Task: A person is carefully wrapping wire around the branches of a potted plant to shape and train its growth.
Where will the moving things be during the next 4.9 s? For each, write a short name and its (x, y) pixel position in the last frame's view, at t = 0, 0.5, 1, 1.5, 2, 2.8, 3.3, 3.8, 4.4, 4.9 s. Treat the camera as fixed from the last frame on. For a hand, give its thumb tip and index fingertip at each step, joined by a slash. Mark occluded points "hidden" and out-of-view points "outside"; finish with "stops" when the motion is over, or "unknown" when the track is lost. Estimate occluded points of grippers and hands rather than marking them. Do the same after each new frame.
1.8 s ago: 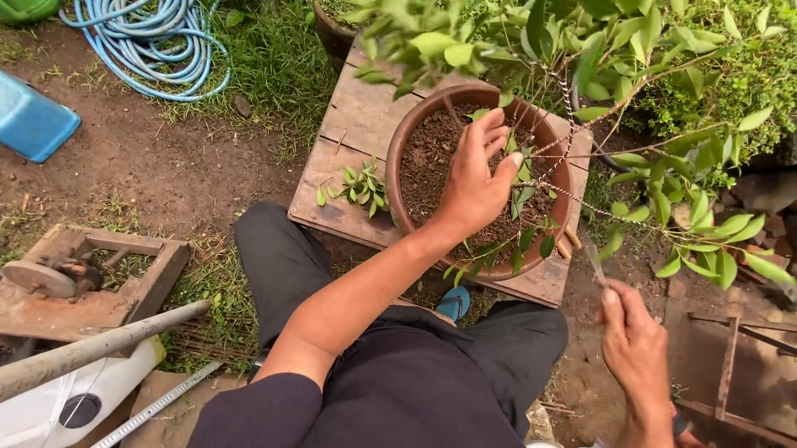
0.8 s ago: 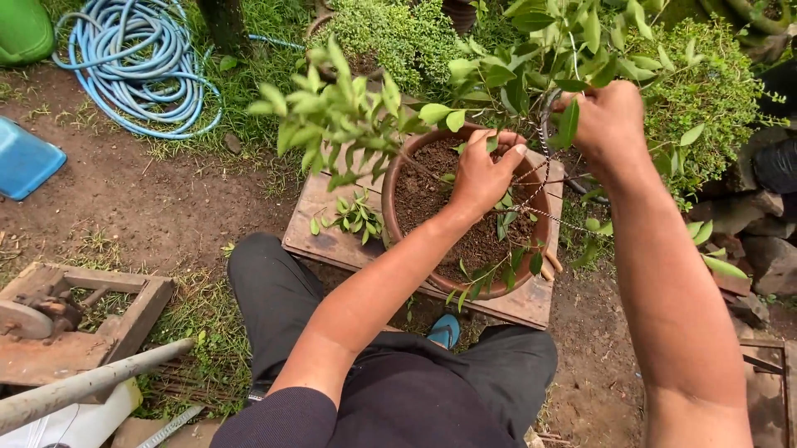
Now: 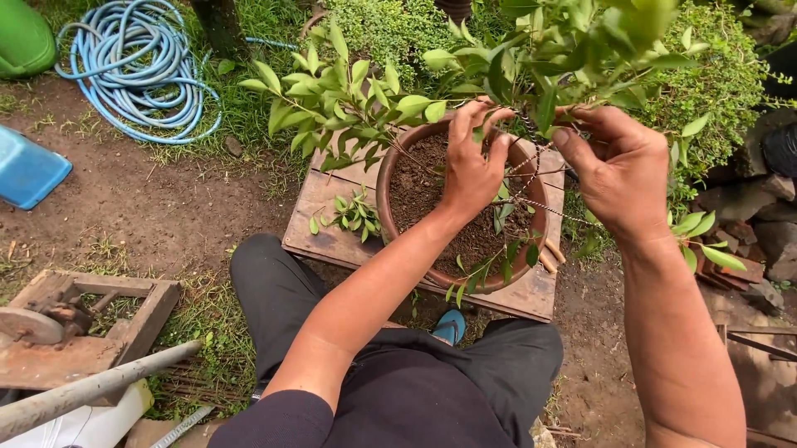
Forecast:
length of silver wire: (554, 115) (623, 62) (598, 30) (582, 60) (602, 46) (625, 41) (595, 118) (544, 153) (596, 142) (613, 100)
left hand: (505, 134)/(504, 111) (522, 147)/(524, 118) (520, 145)/(522, 112) (517, 142)/(516, 127) (514, 142)/(511, 105) (503, 154)/(519, 115) (491, 168)/(496, 128) (497, 171)/(497, 137) (490, 163)/(495, 152) (491, 165)/(498, 153)
right hand: (553, 136)/(560, 112) (637, 56)/(635, 42) (595, 75)/(615, 53) (592, 78)/(601, 54) (603, 79)/(610, 40) (633, 58)/(642, 43) (622, 148)/(620, 125) (558, 167)/(556, 152) (550, 156)/(539, 144) (538, 139)/(539, 141)

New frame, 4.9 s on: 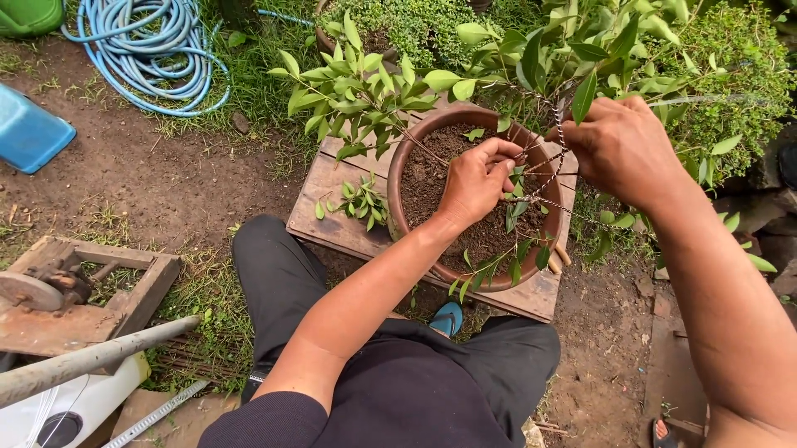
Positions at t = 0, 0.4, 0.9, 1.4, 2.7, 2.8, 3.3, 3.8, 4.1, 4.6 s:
length of silver wire: (648, 105) (638, 82) (593, 81) (569, 98) (549, 120) (549, 120) (554, 122) (571, 125) (643, 96) (634, 82)
right hand: (562, 139)/(562, 142) (563, 124)/(578, 154) (559, 134)/(541, 128) (557, 131)/(538, 133) (546, 132)/(535, 135) (547, 130)/(536, 136) (560, 136)/(557, 141) (577, 153)/(552, 144) (576, 149)/(583, 159) (560, 139)/(532, 142)

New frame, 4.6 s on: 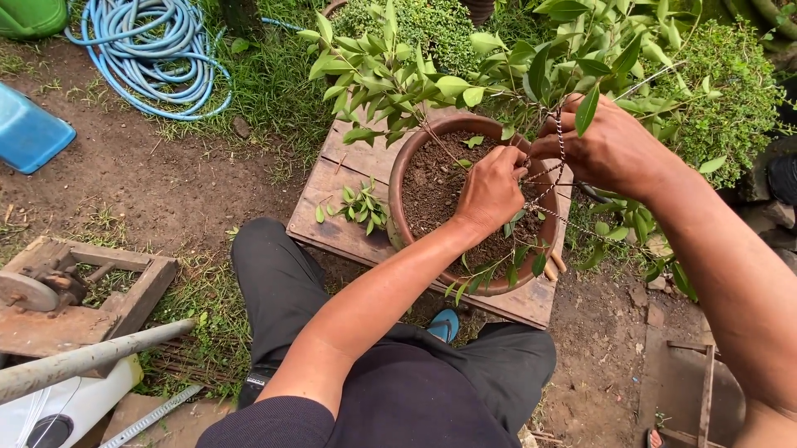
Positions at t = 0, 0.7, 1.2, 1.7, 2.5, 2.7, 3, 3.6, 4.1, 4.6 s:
length of silver wire: (625, 93) (656, 111) (672, 126) (659, 125) (646, 159) (650, 157) (659, 157) (654, 154) (654, 163) (692, 138)
left hand: (515, 178)/(523, 165) (512, 181)/(523, 165) (513, 182)/(523, 167) (514, 180)/(522, 164) (514, 182)/(519, 176) (519, 179)/(521, 172) (525, 176)/(526, 170) (522, 171)/(525, 164) (521, 169)/(524, 162) (518, 170)/(525, 149)
right hand: (555, 146)/(528, 149) (529, 144)/(534, 132) (532, 141)/(537, 132) (549, 143)/(520, 138) (557, 166)/(550, 172) (571, 157)/(548, 166) (581, 153)/(557, 162) (581, 152)/(557, 157) (574, 148)/(553, 152) (588, 119)/(558, 135)

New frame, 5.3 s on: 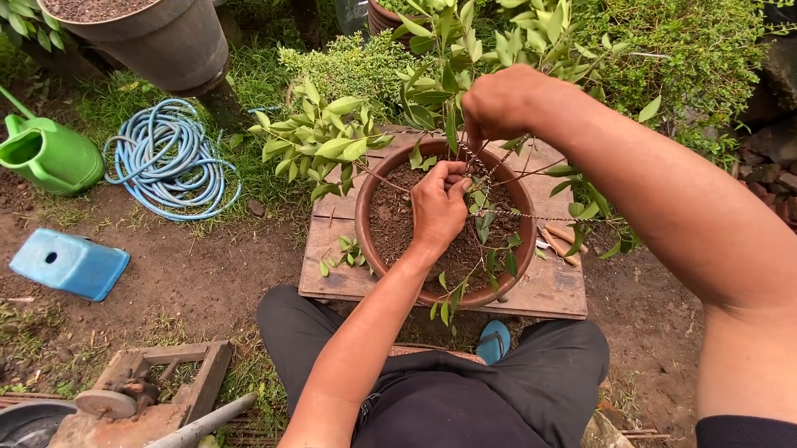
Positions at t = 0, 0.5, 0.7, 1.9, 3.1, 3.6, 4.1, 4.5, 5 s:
length of silver wire: (579, 62) (510, 76) (499, 102) (518, 116) (531, 118) (543, 92) (549, 95) (556, 95) (568, 97)
left hand: (468, 182)/(466, 170) (469, 180)/(467, 157) (467, 182)/(467, 158) (465, 181)/(465, 160) (464, 182)/(463, 163) (469, 183)/(467, 165) (468, 182)/(465, 164) (468, 182)/(465, 166) (470, 176)/(466, 150)
right hand: (482, 136)/(479, 146) (488, 119)/(487, 131) (503, 118)/(486, 120) (517, 167)/(504, 160) (507, 174)/(505, 175) (485, 162)/(495, 172) (479, 148)/(486, 152) (475, 145)/(484, 152) (482, 145)/(483, 148)

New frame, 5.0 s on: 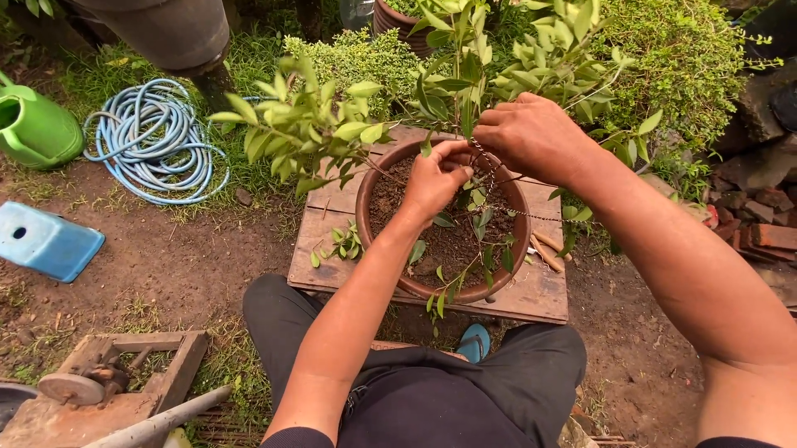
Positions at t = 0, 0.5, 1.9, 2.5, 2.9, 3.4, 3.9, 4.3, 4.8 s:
length of silver wire: (573, 103) (580, 103) (603, 152) (556, 132) (599, 104) (553, 70) (585, 68) (589, 63) (591, 76)
right hand: (488, 143)/(488, 146) (490, 145)/(495, 148) (480, 142)/(483, 143) (494, 135)/(502, 136) (502, 141)/(498, 135) (544, 42)/(522, 30) (516, 143)/(512, 130) (508, 133)/(502, 102) (511, 130)/(512, 116)

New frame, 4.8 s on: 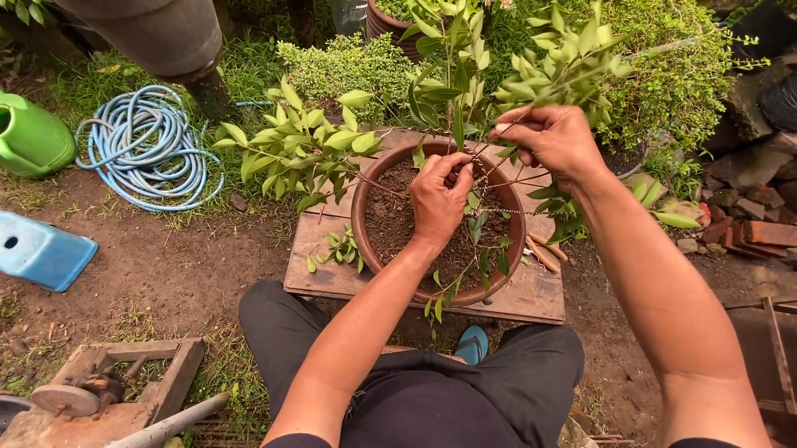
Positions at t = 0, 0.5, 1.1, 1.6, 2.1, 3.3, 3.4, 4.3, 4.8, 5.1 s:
length of silver wire: (579, 78) (543, 114) (579, 213) (606, 197) (538, 180) (503, 140) (502, 137) (543, 98) (559, 79) (565, 75)
left hand: (467, 168)/(469, 160) (467, 170)/(469, 161) (468, 168)/(467, 157) (465, 178)/(463, 153) (461, 184)/(460, 154) stops
right hand: (502, 133)/(503, 119) (507, 146)/(512, 139) (529, 198)/(510, 182) (511, 194)/(491, 174) (513, 192)/(515, 193) (474, 124)/(488, 142) (483, 117)/(485, 139) (486, 144)/(488, 152) (481, 138)/(497, 140) (478, 142)/(492, 147)

